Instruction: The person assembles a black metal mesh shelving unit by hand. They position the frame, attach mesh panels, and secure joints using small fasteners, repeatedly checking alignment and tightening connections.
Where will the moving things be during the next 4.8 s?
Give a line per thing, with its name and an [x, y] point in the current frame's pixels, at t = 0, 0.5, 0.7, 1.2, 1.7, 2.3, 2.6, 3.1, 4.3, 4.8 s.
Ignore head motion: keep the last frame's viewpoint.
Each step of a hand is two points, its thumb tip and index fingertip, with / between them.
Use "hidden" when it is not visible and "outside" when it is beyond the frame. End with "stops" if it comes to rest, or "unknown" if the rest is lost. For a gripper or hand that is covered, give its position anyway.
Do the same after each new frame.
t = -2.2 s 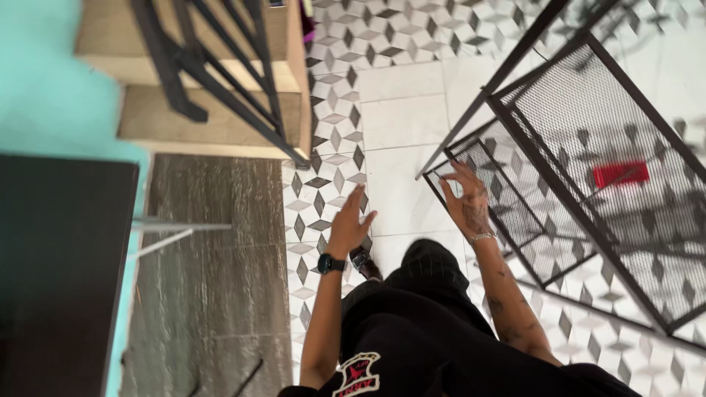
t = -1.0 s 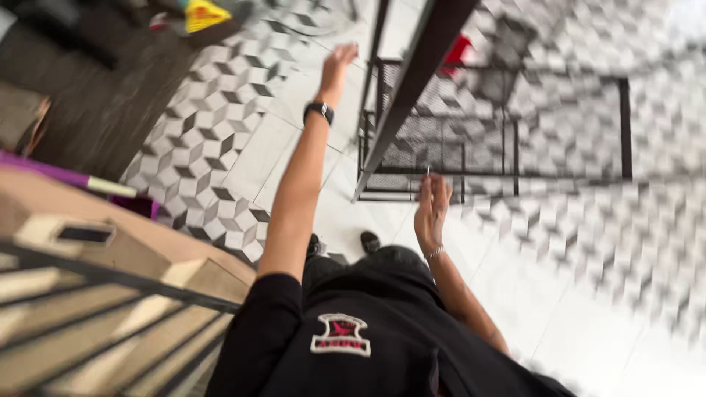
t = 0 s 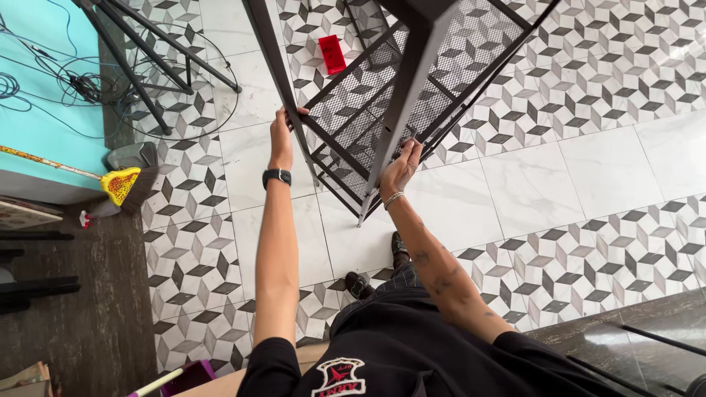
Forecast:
black metal mesh shelving unit: [403, 83] [395, 90] [400, 83] [431, 66] [475, 74] [497, 111] stops
small metal hex key: [410, 140] hidden hidden hidden hidden [501, 181] [491, 190] [497, 177] [493, 167] [492, 163]
left hand: [280, 108]/[304, 112] [294, 117]/[317, 119] [314, 123]/[331, 120] [371, 141]/[372, 135] [390, 153]/[385, 142] [474, 161]/[454, 142] [479, 164]/[473, 128] [465, 167]/[472, 128] [491, 159]/[474, 123] [491, 156]/[475, 123]
right hand: [413, 142]/[402, 144] [426, 130]/[418, 132] [439, 117]/[431, 122] [470, 87]/[462, 97] [498, 97]/[492, 101] [507, 190]/[502, 187] [496, 197]/[494, 191] [494, 189]/[495, 183] [493, 172]/[495, 171] [488, 171]/[491, 170]

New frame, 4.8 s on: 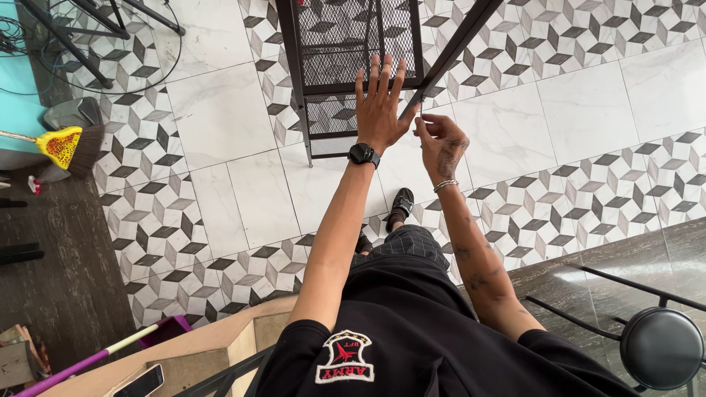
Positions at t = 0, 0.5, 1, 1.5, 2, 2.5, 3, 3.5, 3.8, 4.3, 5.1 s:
right hand: [417, 119]/[422, 117] [418, 118]/[421, 118] [424, 120]/[424, 116] [409, 132]/[421, 112] [416, 127]/[423, 112] [418, 127]/[426, 117] [418, 124]/[415, 137] [426, 123]/[420, 122] [416, 125]/[420, 125] [419, 125]/[423, 121] [414, 127]/[420, 119]

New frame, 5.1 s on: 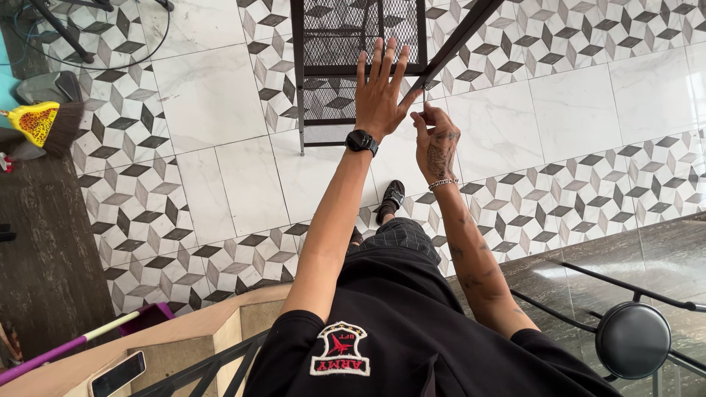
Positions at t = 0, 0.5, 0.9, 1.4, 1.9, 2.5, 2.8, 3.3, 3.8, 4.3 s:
right hand: [415, 114]/[421, 106] [431, 109]/[423, 105] [420, 115]/[427, 104] [415, 112]/[423, 105] [420, 112]/[420, 105] [420, 113]/[426, 102] [420, 109]/[422, 106] [413, 113]/[423, 104] [419, 111]/[421, 101] [428, 105]/[416, 101]

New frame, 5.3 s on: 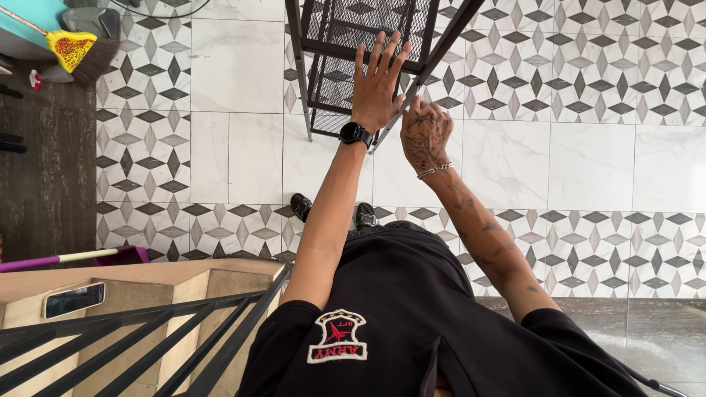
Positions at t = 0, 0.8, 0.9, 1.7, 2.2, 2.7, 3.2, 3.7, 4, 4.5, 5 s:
right hand: [405, 115]/[416, 101] [412, 109]/[417, 109] [410, 108]/[418, 105] [394, 114]/[416, 116] [407, 126]/[416, 100] [418, 109]/[408, 101] [406, 109]/[414, 104] [411, 110]/[417, 115] [412, 107]/[417, 103] [414, 105]/[415, 98] [412, 103]/[414, 105]

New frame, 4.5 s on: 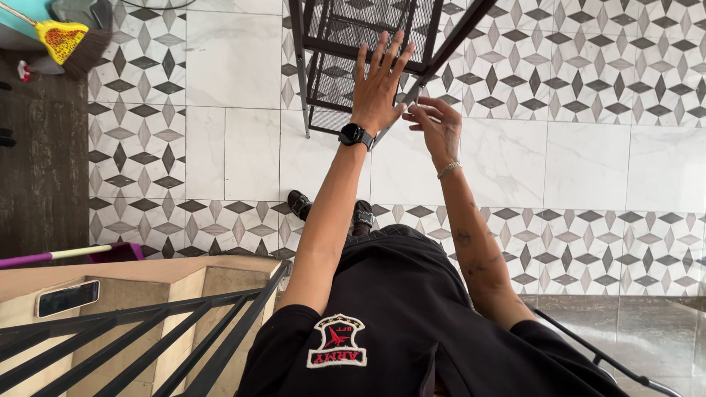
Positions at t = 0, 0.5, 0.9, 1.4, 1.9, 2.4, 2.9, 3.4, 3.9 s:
left hand: [406, 106]/[414, 46] [402, 105]/[412, 47] [403, 104]/[413, 46] [418, 105]/[413, 45] [406, 108]/[412, 47] [382, 93]/[413, 47] [375, 101]/[412, 56] stops
right hand: [415, 107]/[416, 100] [414, 105]/[416, 107] [416, 104]/[418, 108] [409, 103]/[417, 101] [401, 117]/[414, 99] [405, 110]/[421, 94] [412, 118]/[426, 98] [409, 116]/[426, 112] [407, 112]/[423, 115]

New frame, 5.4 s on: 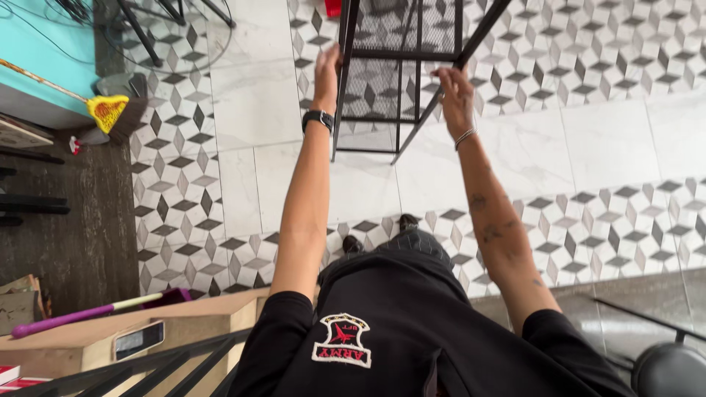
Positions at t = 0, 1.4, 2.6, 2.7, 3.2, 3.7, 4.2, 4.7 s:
black metal mesh shelving unit: [399, 39] [403, 14] [396, 32] stops
small metal hex key: [438, 75] [449, 47] [386, 102] [382, 101] [384, 96] [384, 93] [377, 99] [378, 98]
left hand: [334, 44]/[343, 45] [359, 88]/[355, 60] [373, 99]/[367, 61] [373, 98]/[366, 52] stops
right hand: [444, 72]/[436, 77] [464, 43]/[453, 49] [396, 109]/[392, 105] [393, 113]/[389, 107] [393, 101]/[391, 97] [393, 96]/[393, 96] [382, 108]/[383, 107] [378, 105]/[383, 108]

